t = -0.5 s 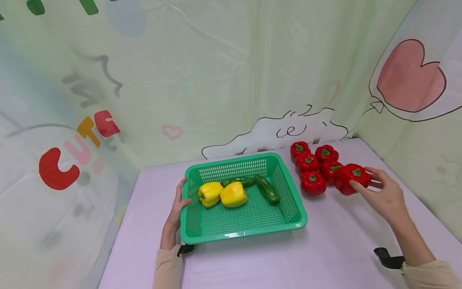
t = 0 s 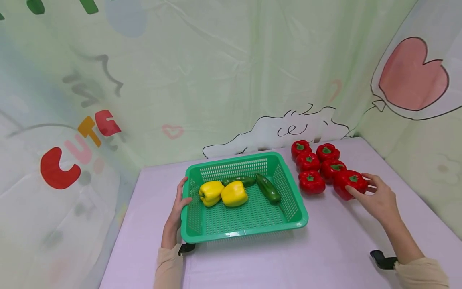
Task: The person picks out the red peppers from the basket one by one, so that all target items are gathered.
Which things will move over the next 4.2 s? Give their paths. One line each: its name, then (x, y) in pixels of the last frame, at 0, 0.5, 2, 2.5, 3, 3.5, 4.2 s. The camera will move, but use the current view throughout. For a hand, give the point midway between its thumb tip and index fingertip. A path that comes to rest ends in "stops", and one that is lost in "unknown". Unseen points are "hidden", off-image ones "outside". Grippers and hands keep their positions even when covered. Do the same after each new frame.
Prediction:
small red bell pepper: (312, 182) (312, 182) (312, 182) (300, 183) (303, 183) (306, 188) (306, 183)
right hand: (365, 180) (363, 184) (323, 175) (313, 180) (315, 182) (322, 182) (322, 184)

